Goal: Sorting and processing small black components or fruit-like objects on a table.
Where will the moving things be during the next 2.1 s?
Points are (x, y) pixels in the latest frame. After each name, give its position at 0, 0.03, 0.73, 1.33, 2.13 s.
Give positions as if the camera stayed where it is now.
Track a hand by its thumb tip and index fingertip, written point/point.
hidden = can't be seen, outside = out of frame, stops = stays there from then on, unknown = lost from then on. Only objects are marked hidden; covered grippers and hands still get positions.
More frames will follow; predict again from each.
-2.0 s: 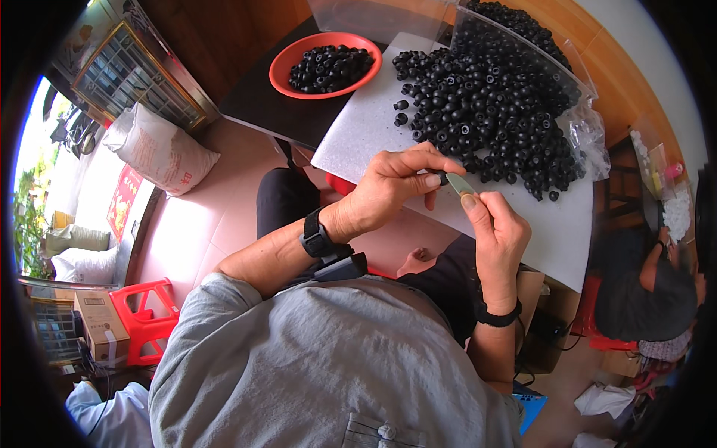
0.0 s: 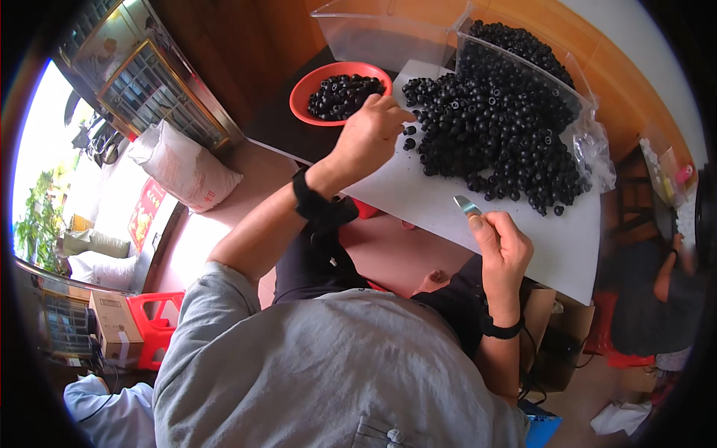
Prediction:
small metal knife: (468, 208) (468, 208) (470, 211) (469, 211) (452, 205)
left hand: (394, 126)/(409, 119) (398, 126)/(411, 121) (411, 136)/(414, 126) (405, 164)/(406, 154) (406, 176)/(403, 170)
right hand: (474, 217)/(483, 229) (474, 217)/(482, 229) (472, 218)/(482, 228) (473, 218)/(482, 229) (466, 223)/(464, 208)

